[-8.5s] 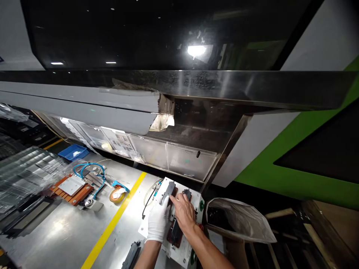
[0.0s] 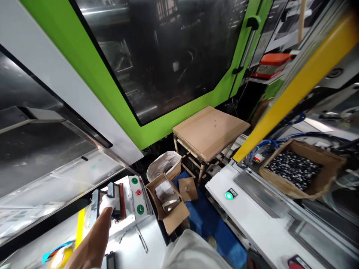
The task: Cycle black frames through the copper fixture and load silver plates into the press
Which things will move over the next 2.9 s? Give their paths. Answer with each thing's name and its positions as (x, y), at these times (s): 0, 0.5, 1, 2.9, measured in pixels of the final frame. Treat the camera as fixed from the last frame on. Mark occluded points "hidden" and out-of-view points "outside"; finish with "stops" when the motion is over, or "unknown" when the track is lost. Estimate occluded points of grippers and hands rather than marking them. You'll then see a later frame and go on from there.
black pen: hidden hidden (204, 205) (206, 259)

